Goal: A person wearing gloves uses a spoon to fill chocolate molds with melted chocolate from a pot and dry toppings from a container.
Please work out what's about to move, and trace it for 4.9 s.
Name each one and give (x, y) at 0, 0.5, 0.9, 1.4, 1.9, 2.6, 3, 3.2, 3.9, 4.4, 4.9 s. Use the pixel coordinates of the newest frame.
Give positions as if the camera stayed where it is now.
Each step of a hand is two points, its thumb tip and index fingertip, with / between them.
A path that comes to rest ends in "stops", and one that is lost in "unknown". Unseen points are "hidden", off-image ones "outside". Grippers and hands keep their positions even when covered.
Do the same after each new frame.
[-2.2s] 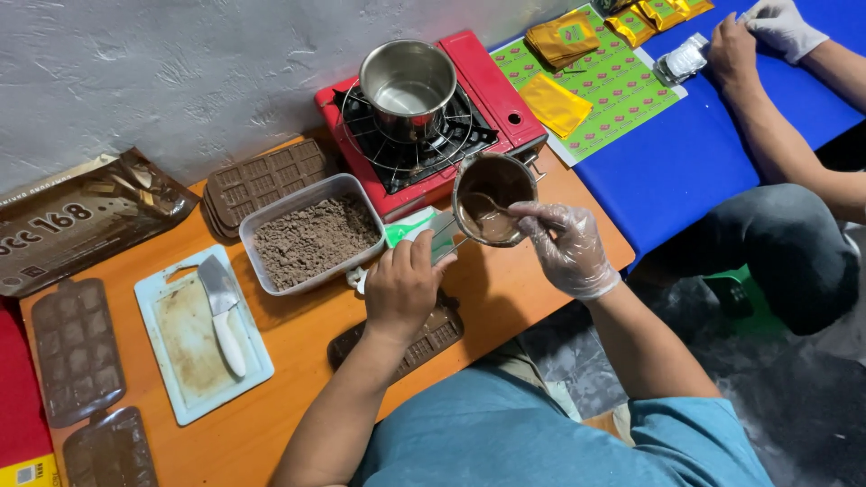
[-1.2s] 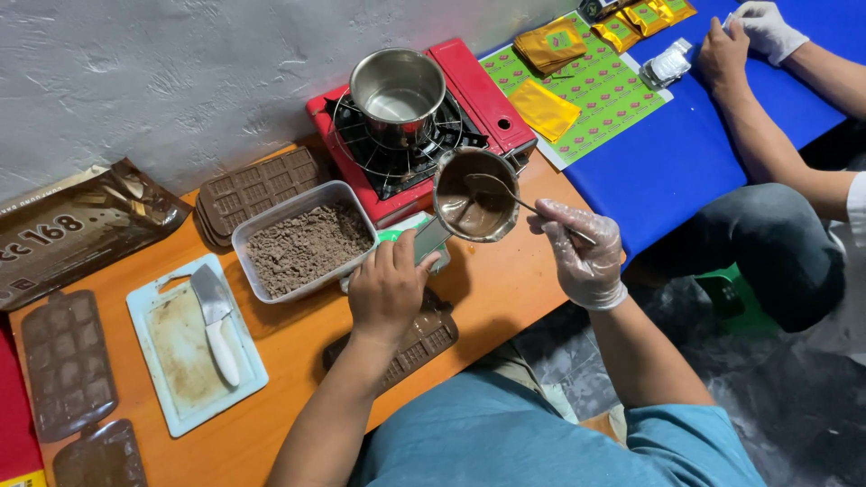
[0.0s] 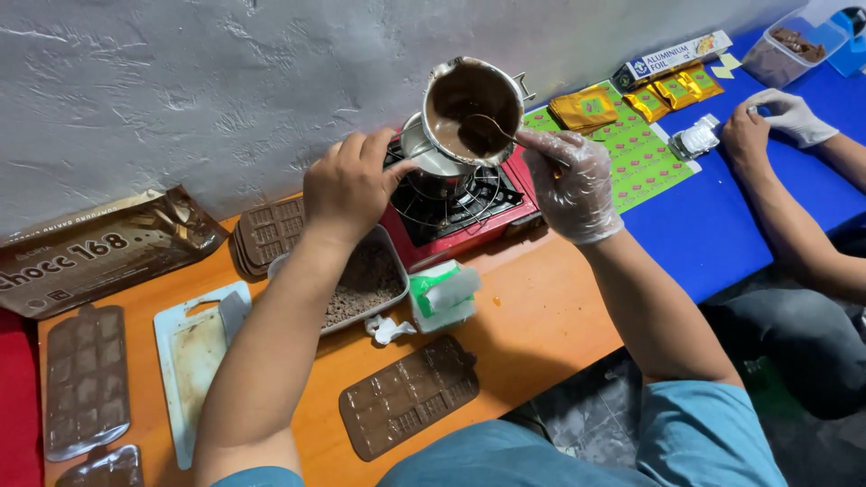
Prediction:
small steel melting pot with wire handle: (472, 112) (444, 131) (446, 142) stops
metal spoon: (506, 134) (479, 134) (478, 137) (477, 138) (479, 134) (469, 146) (451, 146) (453, 128) (443, 152) (461, 144) (477, 131)
left hand: (416, 166)/(385, 135) (393, 168)/(372, 143) (393, 174)/(375, 152) (390, 174)/(372, 146) (373, 180)/(359, 154) (315, 354)/(300, 347) (323, 413)/(327, 429) (310, 424)/(320, 442) (297, 430)/(303, 456) (294, 416)/(303, 417) (304, 419)/(314, 422)
right hand: (526, 146)/(515, 132) (494, 134)/(484, 122) (492, 137)/(484, 127) (492, 136)/(482, 128) (498, 129)/(488, 119) (475, 135)/(479, 143) (462, 132)/(456, 134) (479, 123)/(468, 121) (454, 147)/(445, 140) (487, 126)/(488, 134) (531, 119)/(517, 123)

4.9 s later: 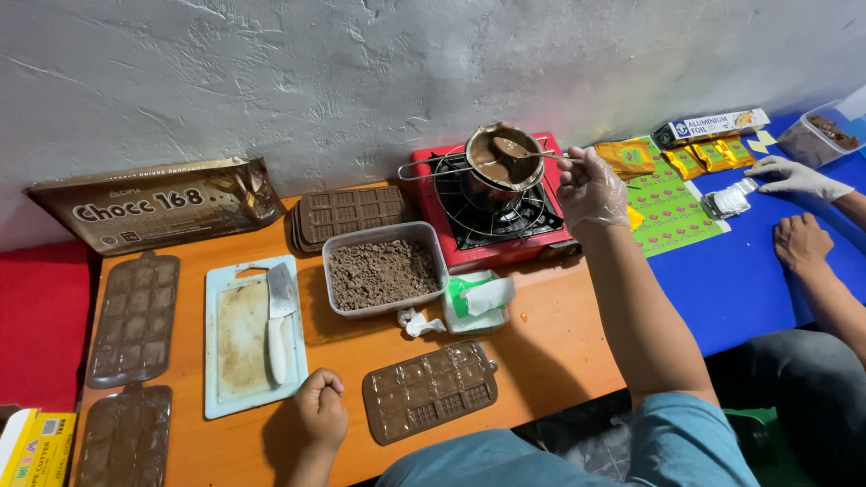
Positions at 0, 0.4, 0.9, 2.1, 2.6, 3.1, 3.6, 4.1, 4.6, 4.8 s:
metal spoon: (536, 154) (541, 154) (545, 156) (496, 322) (470, 390) (464, 403) (458, 407) (451, 411) stops
right hand: (588, 150)/(573, 153) (591, 154)/(574, 156) (587, 156)/(579, 157) (540, 311)/(530, 311) (507, 370)/(491, 372) (494, 394)/(482, 394) (490, 401)/(478, 400) (479, 408)/(469, 407) (475, 420)/(465, 416) (483, 423)/(472, 416)

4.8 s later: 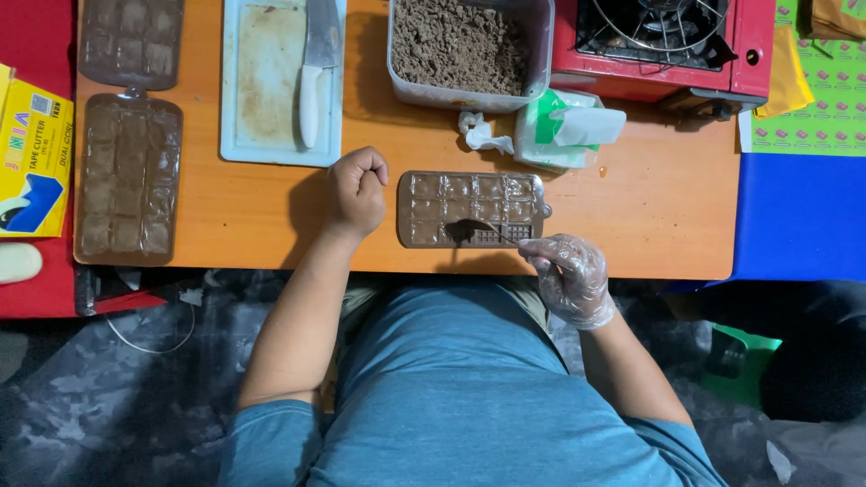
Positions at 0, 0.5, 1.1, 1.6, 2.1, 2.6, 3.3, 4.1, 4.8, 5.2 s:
metal spoon: (501, 237) (499, 237) (487, 246) (490, 245) (492, 244) (499, 247) (506, 247) (505, 254) (496, 243) (483, 233)
right hand: (535, 257)/(521, 247) (532, 260)/(518, 250) (515, 268)/(502, 260) (523, 268)/(510, 261) (525, 271)/(516, 263) (527, 272)/(519, 260) (535, 270)/(525, 258) (531, 276)/(524, 269) (532, 261)/(529, 255) (507, 249)/(505, 245)

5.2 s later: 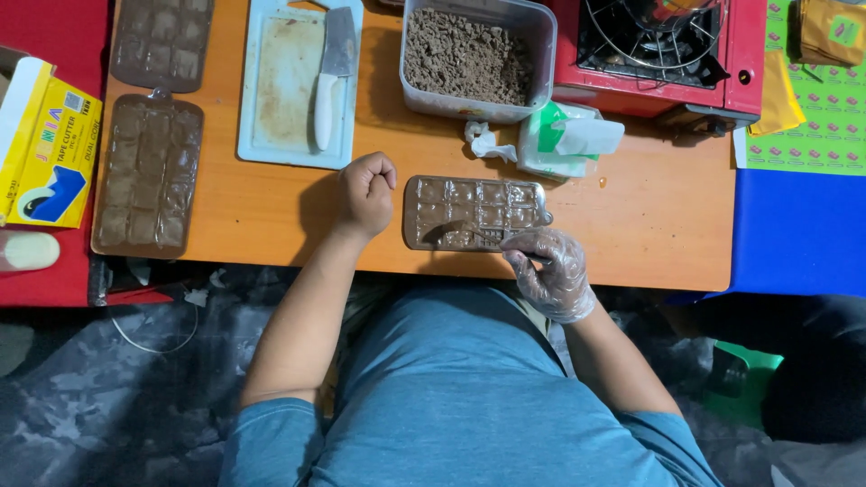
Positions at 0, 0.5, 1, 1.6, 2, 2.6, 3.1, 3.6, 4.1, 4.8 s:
metal spoon: (487, 234) (491, 250) (504, 246) (557, 217) (652, 151) outside outside outside outside outside
right hand: (510, 250)/(508, 247) (512, 268)/(513, 265) (529, 255)/(527, 256) (607, 199)/(599, 206) (719, 123)/(708, 131) outside outside outside outside outside

